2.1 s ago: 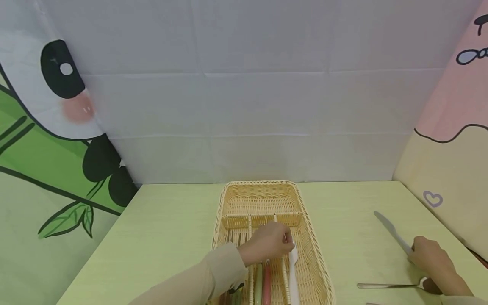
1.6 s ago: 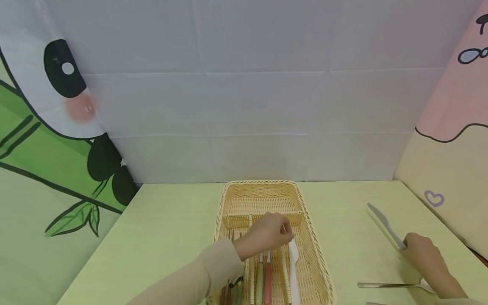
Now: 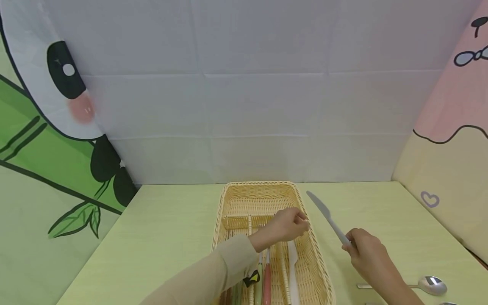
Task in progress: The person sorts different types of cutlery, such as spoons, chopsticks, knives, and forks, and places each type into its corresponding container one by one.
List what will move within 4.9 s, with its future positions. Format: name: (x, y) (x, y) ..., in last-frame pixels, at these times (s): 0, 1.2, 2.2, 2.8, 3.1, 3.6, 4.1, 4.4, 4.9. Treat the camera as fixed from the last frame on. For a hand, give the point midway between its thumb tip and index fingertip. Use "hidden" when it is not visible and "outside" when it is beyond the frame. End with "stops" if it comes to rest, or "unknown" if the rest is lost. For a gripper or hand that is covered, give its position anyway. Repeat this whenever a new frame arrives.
grey plastic knife: (332, 222) (318, 226) (302, 222) (290, 240) (290, 244) (292, 260) (293, 269) (294, 270) (300, 273)
left hand: (302, 222) (302, 214) (289, 206) (280, 223) (280, 229) (279, 242) (280, 252) (281, 254) (285, 255)
right hand: (337, 245) (322, 250) (325, 246) (351, 257) (362, 266) (370, 277) (370, 285) (367, 286) (363, 288)

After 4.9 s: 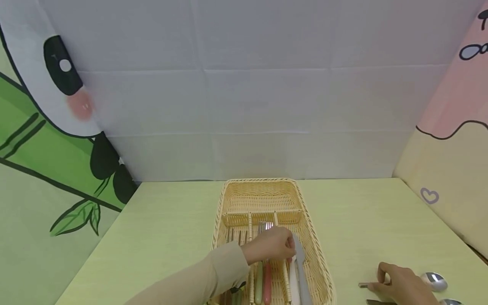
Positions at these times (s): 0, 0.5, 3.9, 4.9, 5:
long metal spoon: (403, 284) (402, 283) (360, 247) (328, 230) (327, 229)
left hand: (286, 253) (284, 249) (304, 232) (316, 225) (317, 225)
right hand: (364, 285) (365, 283) (367, 266) (336, 254) (334, 253)

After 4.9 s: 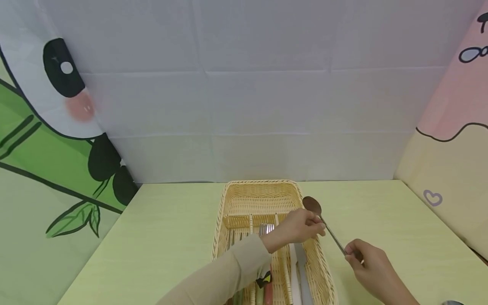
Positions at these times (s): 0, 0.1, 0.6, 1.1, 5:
left hand: (318, 227) (319, 227) (319, 221) (315, 216) (262, 211)
right hand: (338, 256) (335, 255) (329, 249) (326, 248) unknown

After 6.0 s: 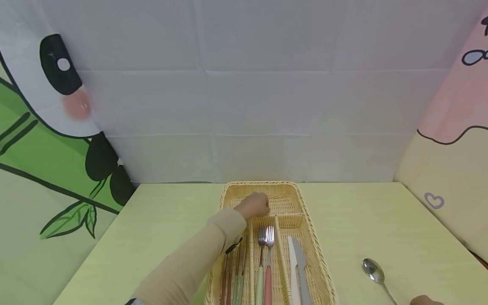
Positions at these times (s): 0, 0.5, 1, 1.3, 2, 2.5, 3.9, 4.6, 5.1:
long metal spoon: hidden hidden hidden (370, 256) (338, 243) (328, 242) (294, 209) (264, 188) (261, 200)
left hand: (256, 209) (260, 203) (269, 202) (281, 209) (310, 228) (316, 228) (290, 197) (267, 189) (263, 204)

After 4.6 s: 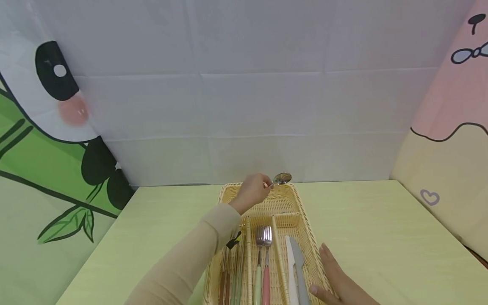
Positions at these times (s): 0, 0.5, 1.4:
long metal spoon: (261, 188) (259, 200) (254, 212)
left hand: (264, 189) (261, 205) (255, 210)

